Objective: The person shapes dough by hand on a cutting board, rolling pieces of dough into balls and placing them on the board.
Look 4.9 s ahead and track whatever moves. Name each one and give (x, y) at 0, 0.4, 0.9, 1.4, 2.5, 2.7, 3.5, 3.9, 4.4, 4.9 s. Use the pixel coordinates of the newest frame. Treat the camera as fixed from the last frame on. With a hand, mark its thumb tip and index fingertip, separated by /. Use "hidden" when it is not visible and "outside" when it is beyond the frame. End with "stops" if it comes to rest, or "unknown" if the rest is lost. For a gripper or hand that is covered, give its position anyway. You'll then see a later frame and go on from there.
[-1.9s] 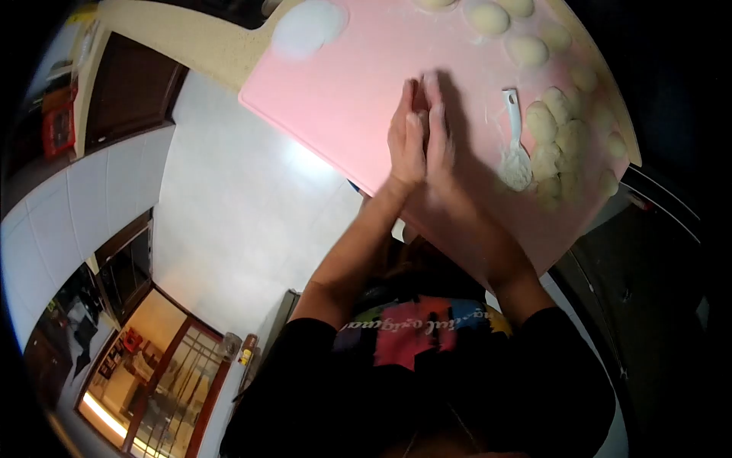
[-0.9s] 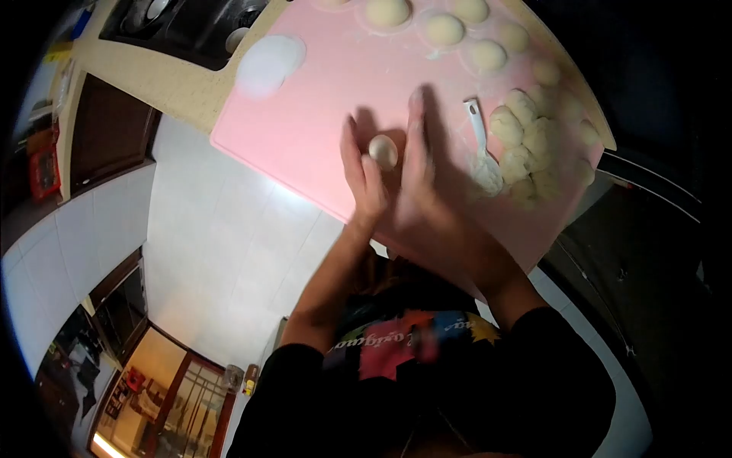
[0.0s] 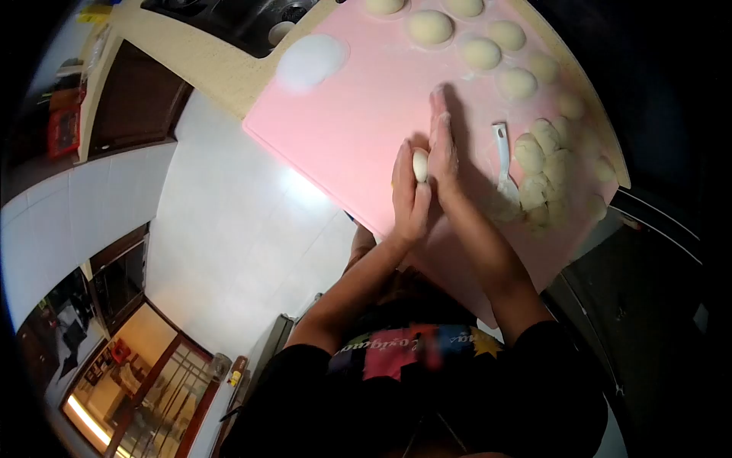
smooth dough ball: (420, 165) (423, 163) (419, 155) (411, 171) (424, 174) (434, 174) (434, 72) (368, 35) (376, 34) (376, 34)
round white paper liner: hidden hidden hidden hidden (296, 81) (294, 80) (379, 40) (353, 39) (369, 47) (369, 47)
left hand: (423, 181)/(404, 143) (423, 177)/(404, 138) (420, 155)/(410, 119) (296, 78)/(263, 85) (268, 89)/(268, 86) (266, 85)/(270, 84) (350, 46)/(351, 51) (342, 47)/(341, 51) (330, 74)/(323, 68) (422, 164)/(426, 153)
right hand: (446, 127)/(444, 102) (440, 139)/(445, 116) (434, 139)/(437, 112) (390, 185)/(409, 141) (407, 184)/(422, 154) (438, 169)/(440, 153) (419, 81)/(428, 55) (366, 41)/(356, 15) (444, 130)/(452, 99) (526, 222)/(545, 219)

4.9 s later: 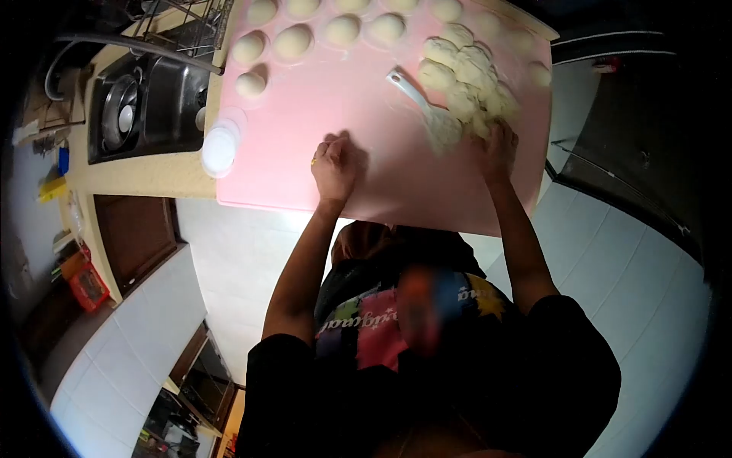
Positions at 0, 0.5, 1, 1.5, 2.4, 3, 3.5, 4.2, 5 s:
rough dough piece: (487, 126) (443, 171) (389, 160) (340, 152) (341, 152) (347, 149) (351, 162) (351, 147) (351, 147)
left hand: (348, 150)/(346, 140) (372, 159)/(367, 152) (354, 174)/(332, 152) (353, 165)/(323, 148) (349, 162)/(330, 145) (352, 154)/(331, 127) (359, 165)/(341, 150) (283, 125)/(254, 114) (280, 124)/(255, 113)
right hand: (478, 134)/(493, 119) (453, 171)/(440, 160) (327, 139)/(332, 125) (329, 133)/(321, 126) (326, 123)/(315, 100) (330, 114)/(323, 91) (340, 125)/(336, 101) (253, 97)/(231, 77) (267, 97)/(260, 82)

